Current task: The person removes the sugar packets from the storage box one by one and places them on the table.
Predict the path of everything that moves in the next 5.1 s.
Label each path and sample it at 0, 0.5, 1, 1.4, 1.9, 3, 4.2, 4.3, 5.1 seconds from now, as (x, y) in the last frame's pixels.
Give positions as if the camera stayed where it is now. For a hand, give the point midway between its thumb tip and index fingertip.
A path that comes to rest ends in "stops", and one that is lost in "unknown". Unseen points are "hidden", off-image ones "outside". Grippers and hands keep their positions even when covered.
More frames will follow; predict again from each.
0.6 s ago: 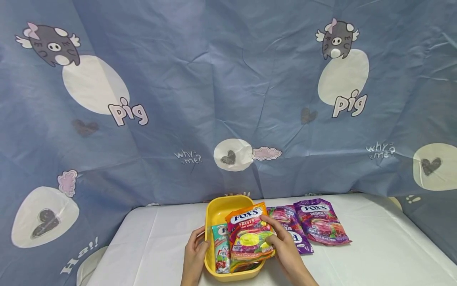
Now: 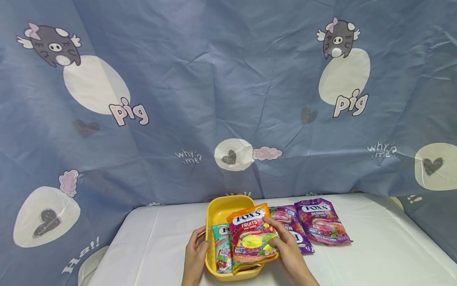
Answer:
orange Fox's Fruits candy packet: (253, 237) (257, 238) (261, 240) (266, 243) (270, 245) (279, 250) (287, 251) (288, 251) (293, 255)
right hand: (262, 227) (267, 229) (271, 231) (275, 233) (278, 236) (289, 241) (297, 243) (298, 243) (303, 246)

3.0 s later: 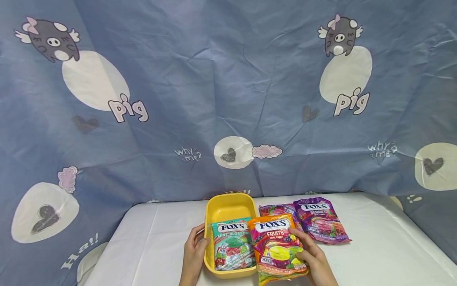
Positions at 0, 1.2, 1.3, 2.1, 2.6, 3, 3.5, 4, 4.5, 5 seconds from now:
orange Fox's Fruits candy packet: (278, 249) (286, 250) (287, 250) (293, 253) (294, 256) (296, 261) (297, 265) (298, 267) (298, 267) (300, 264)
right hand: (287, 239) (296, 241) (296, 241) (302, 245) (303, 248) (305, 255) (305, 260) (304, 266) (298, 266) (291, 261)

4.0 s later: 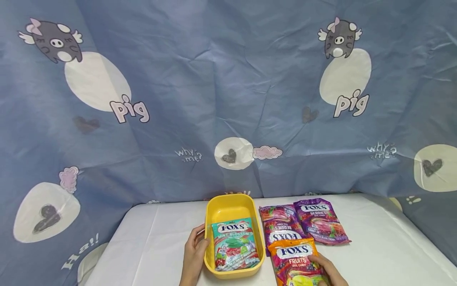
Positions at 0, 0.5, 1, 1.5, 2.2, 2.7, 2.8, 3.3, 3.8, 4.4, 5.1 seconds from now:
right hand: (304, 267) (297, 267) (291, 261) (276, 252) (255, 251) (247, 252) (247, 252) (246, 251) (228, 250) (228, 229) (230, 230)

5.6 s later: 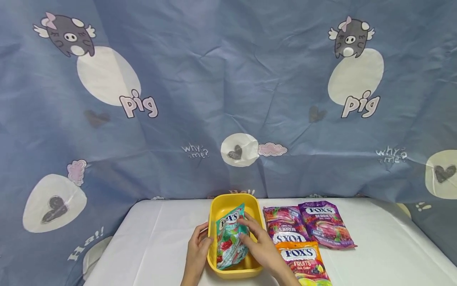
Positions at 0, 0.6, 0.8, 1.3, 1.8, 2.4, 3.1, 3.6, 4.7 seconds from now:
teal Fox's Mint Blossom candy packet: (231, 237) (233, 236) (234, 236) (236, 234) (238, 230) (242, 230) (249, 232) (255, 233) (273, 240)
right hand: (233, 226) (233, 227) (235, 227) (239, 224) (245, 220) (250, 221) (259, 224) (265, 225) (283, 232)

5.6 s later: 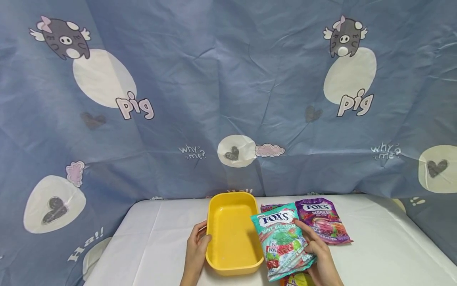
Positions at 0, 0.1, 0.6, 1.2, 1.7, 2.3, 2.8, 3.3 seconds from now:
teal Fox's Mint Blossom candy packet: (283, 241) (285, 242) (291, 244) (302, 250) (310, 252) (317, 254) (325, 258) (332, 260)
right hand: (295, 233) (296, 234) (302, 236) (314, 243) (322, 245) (329, 247) (338, 252) (345, 256)

